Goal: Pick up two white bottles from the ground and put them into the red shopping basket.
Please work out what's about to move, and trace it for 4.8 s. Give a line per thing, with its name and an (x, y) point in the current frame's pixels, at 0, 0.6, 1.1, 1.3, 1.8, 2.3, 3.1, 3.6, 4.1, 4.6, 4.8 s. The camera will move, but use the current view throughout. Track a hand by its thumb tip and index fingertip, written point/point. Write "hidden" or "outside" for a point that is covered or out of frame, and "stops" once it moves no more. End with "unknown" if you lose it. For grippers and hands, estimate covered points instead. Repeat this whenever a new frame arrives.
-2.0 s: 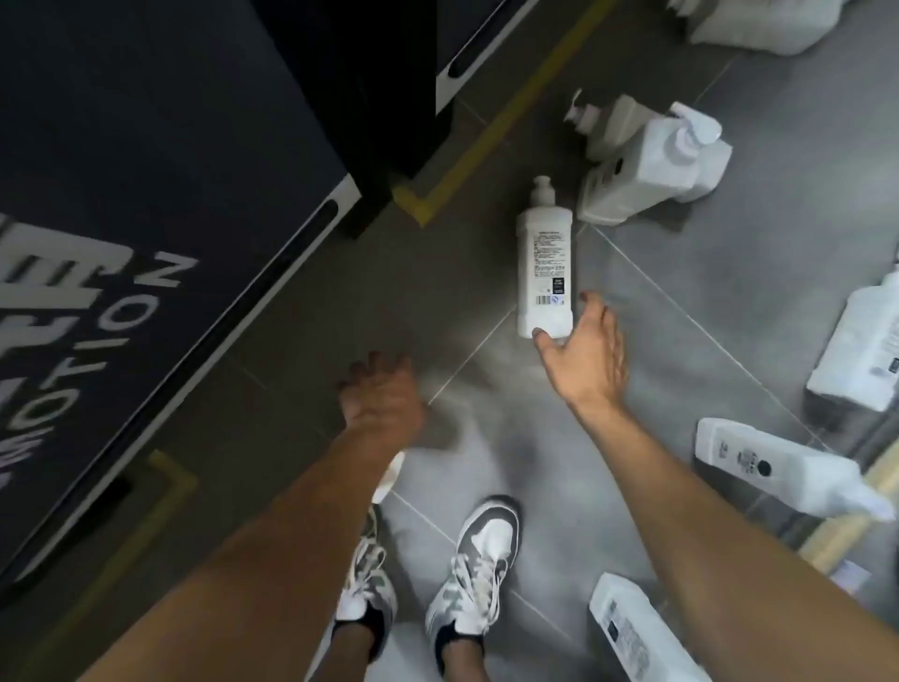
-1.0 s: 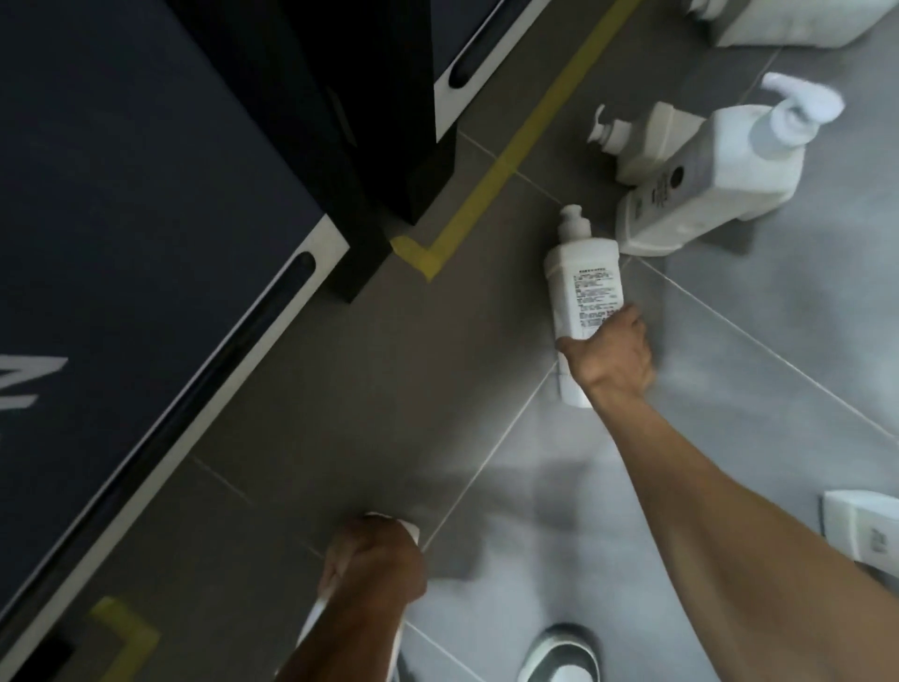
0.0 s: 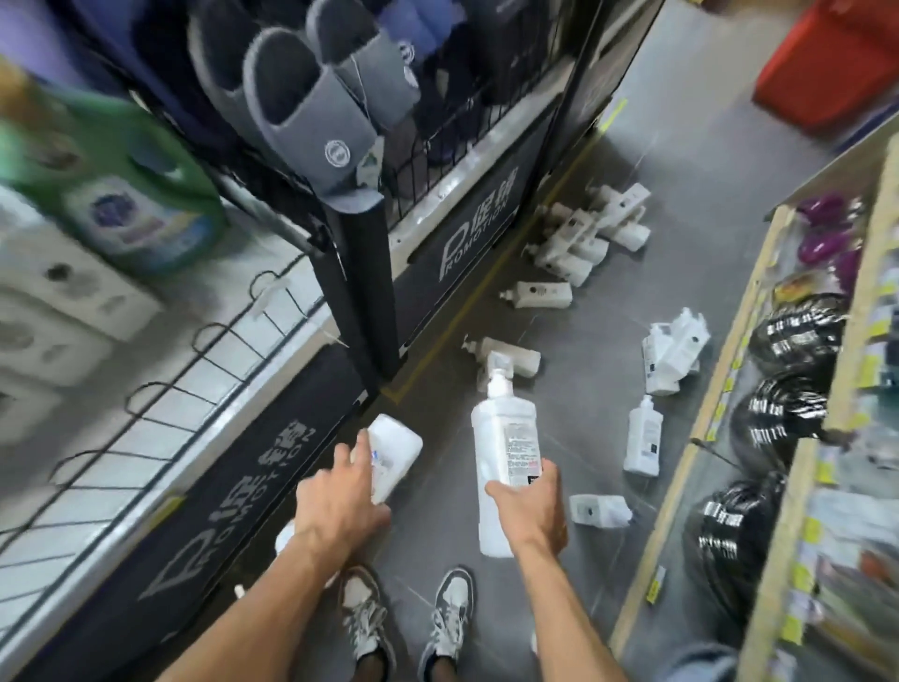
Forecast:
white pump bottle: (507, 464) (429, 545) (227, 485) (137, 484) outside hidden hidden hidden hidden hidden hidden
white pump bottle: (351, 495) outside outside hidden hidden hidden hidden hidden hidden hidden hidden
left hand: (389, 504)/(359, 424) (221, 676)/(141, 505) outside outside unknown
right hand: (487, 488)/(526, 470) (407, 623)/(485, 529) (232, 613)/(275, 446) (163, 617)/(166, 436) outside unknown

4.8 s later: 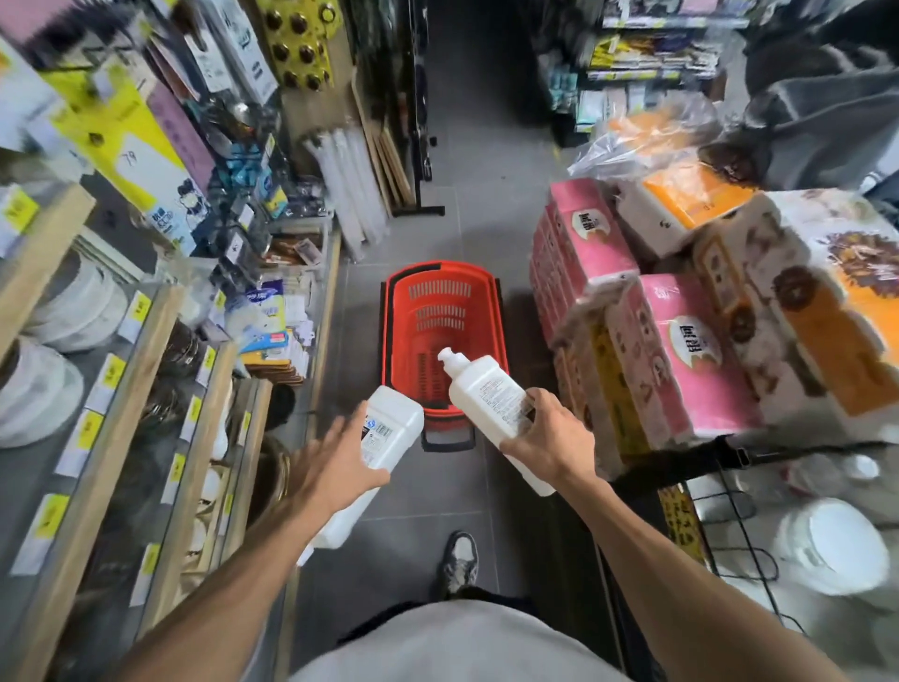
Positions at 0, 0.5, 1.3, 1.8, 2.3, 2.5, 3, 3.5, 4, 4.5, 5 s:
white pump bottle: (500, 415) (487, 357) (476, 314) (481, 313) (467, 344) (465, 354) (462, 371) (457, 384) stops
white pump bottle: (362, 464) (368, 394) (386, 310) (417, 314) (425, 339) (424, 352) (427, 376) (423, 384) stops
left hand: (387, 473)/(359, 398) (391, 393)/(363, 333) (399, 303)/(384, 256) (431, 297)/(409, 268) (437, 323)/(414, 308) (437, 338)/(415, 323) (438, 365)/(420, 351) (437, 372)/(417, 364) (436, 369)/(426, 357) (440, 308)/(437, 294) (455, 261)/(460, 240)
right hand: (499, 444)/(526, 402) (486, 371)/(511, 335) (464, 309)/(497, 287) (468, 302)/(496, 292) (455, 335)/(476, 328) (452, 346)/(474, 341) (450, 360)/(471, 361) (445, 377)/(467, 375) (441, 362)/(458, 362) (453, 291)/(464, 288) (474, 253)/(487, 253)

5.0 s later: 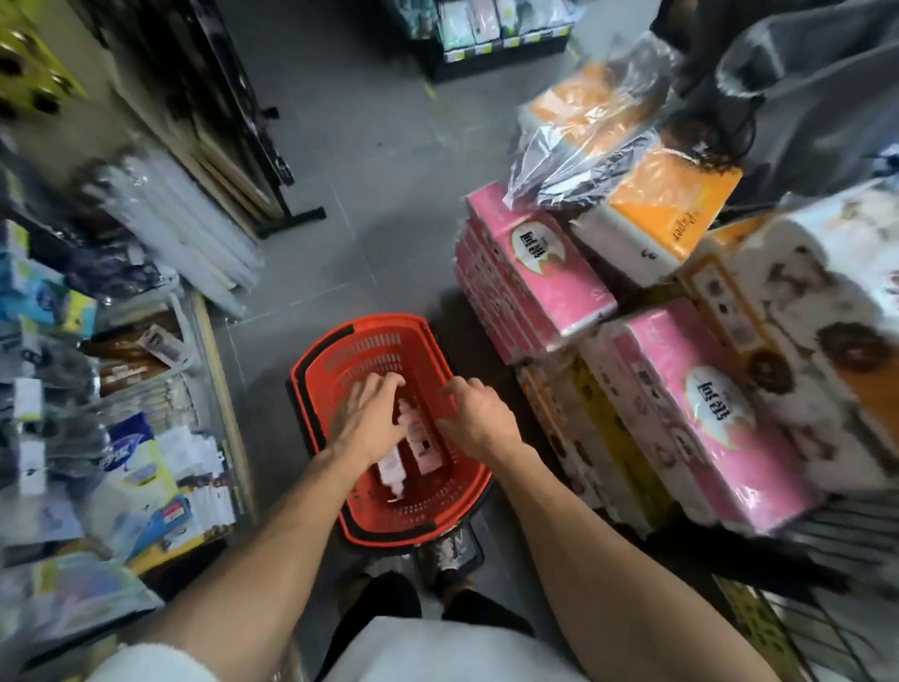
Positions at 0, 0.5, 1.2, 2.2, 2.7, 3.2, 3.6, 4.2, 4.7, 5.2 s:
left hand: (407, 422)/(401, 381) (435, 453)/(458, 400) outside outside unknown
right hand: (434, 411)/(448, 393) (487, 480)/(517, 441) outside outside unknown

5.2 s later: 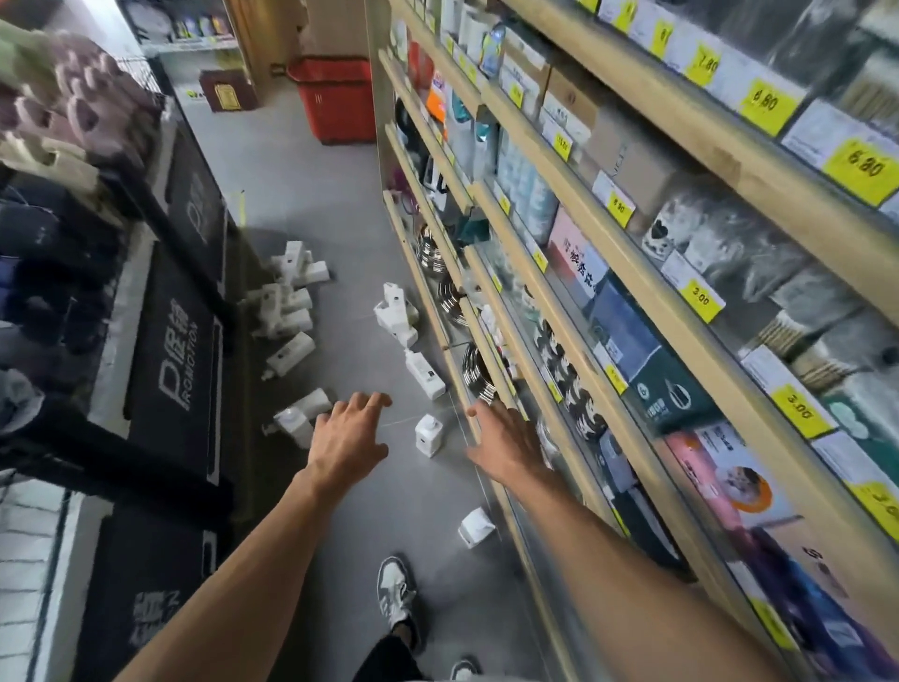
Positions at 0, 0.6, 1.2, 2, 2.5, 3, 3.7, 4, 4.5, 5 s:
white pump bottle: (428, 435) (428, 435) (428, 435) (422, 427) (420, 444) (406, 457) (402, 479) (396, 457) (359, 405) (284, 389)
white pump bottle: (476, 527) (476, 527) (476, 527) (471, 528) (471, 533) (474, 543) (470, 516) (450, 478) (433, 411) (378, 372)
left hand: (382, 446)/(387, 399) (389, 416)/(394, 384) (413, 442)/(418, 417) (440, 425)/(441, 418) (425, 448)/(420, 438) (403, 471)/(396, 450) (403, 485)/(390, 471) (401, 462)/(385, 453) (360, 414)/(339, 399) (283, 404)/(246, 389)
right hand: (466, 449)/(469, 415) (468, 442)/(474, 418) (472, 492)/(478, 478) (451, 498)/(464, 484) (461, 524)/(466, 510) (463, 522)/(471, 520) (452, 500)/(470, 491) (437, 467)/(457, 451) (414, 403)/(443, 378) (361, 390)/(381, 346)

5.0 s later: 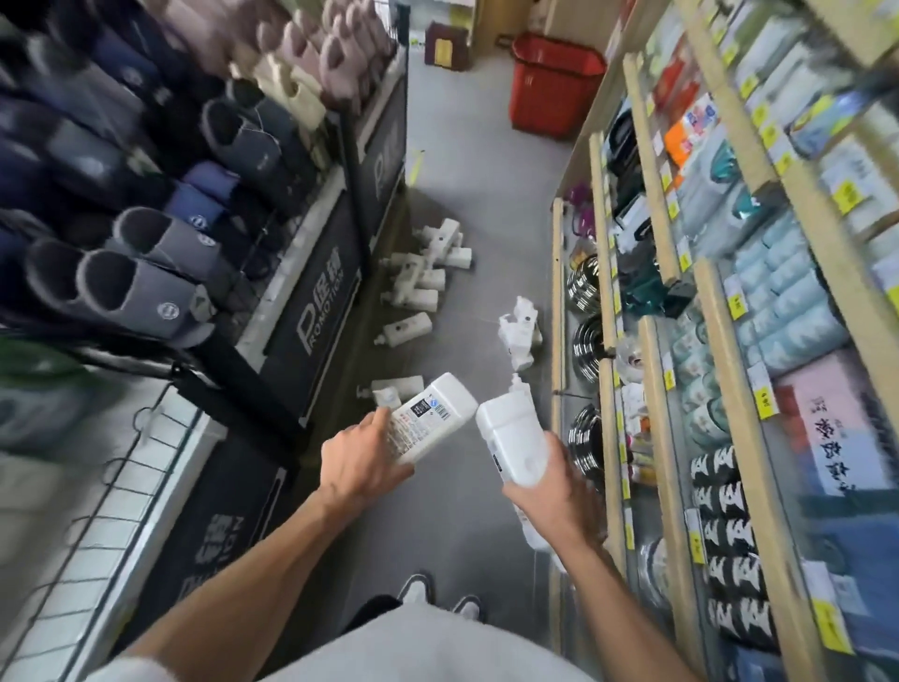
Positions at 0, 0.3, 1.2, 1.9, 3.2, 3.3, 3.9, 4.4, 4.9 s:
white pump bottle: (417, 426) (350, 429) outside outside hidden hidden hidden hidden hidden
white pump bottle: (523, 461) (480, 425) (279, 508) outside hidden hidden hidden hidden hidden
left hand: (418, 461)/(388, 425) (357, 463)/(318, 441) outside outside unknown
right hand: (505, 486)/(542, 438) (469, 457)/(497, 397) (298, 534)/(256, 486) outside unknown

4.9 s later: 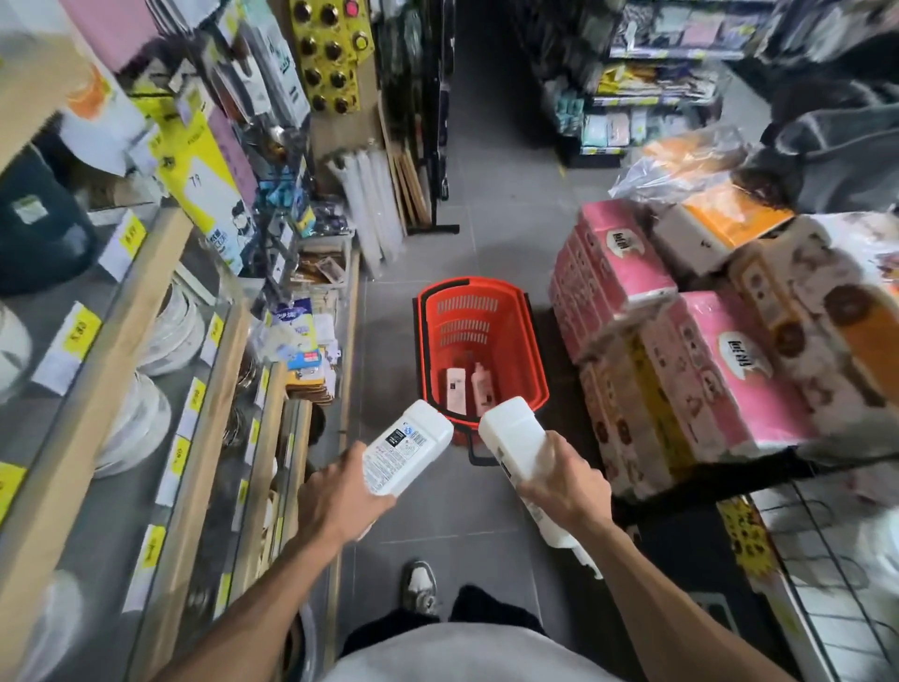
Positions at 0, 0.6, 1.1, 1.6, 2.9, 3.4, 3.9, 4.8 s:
white pump bottle: (395, 456) (421, 351) (444, 316) (450, 290) (456, 368) (460, 374) (459, 381) (459, 389)
white pump bottle: (530, 467) (531, 376) (542, 328) (519, 307) (491, 372) (489, 377) (488, 382) (489, 392)
left hand: (394, 497)/(363, 454) (422, 372)/(399, 341) (445, 325)/(425, 302) (450, 291)/(435, 275) (468, 358)/(451, 363) (469, 374)/(452, 368) (469, 382)/(451, 373) (485, 285)/(491, 273)
right hand: (520, 480)/(542, 445) (520, 382)/(545, 354) (533, 328)/(553, 314) (507, 299)/(534, 293) (483, 364)/(500, 365) unknown

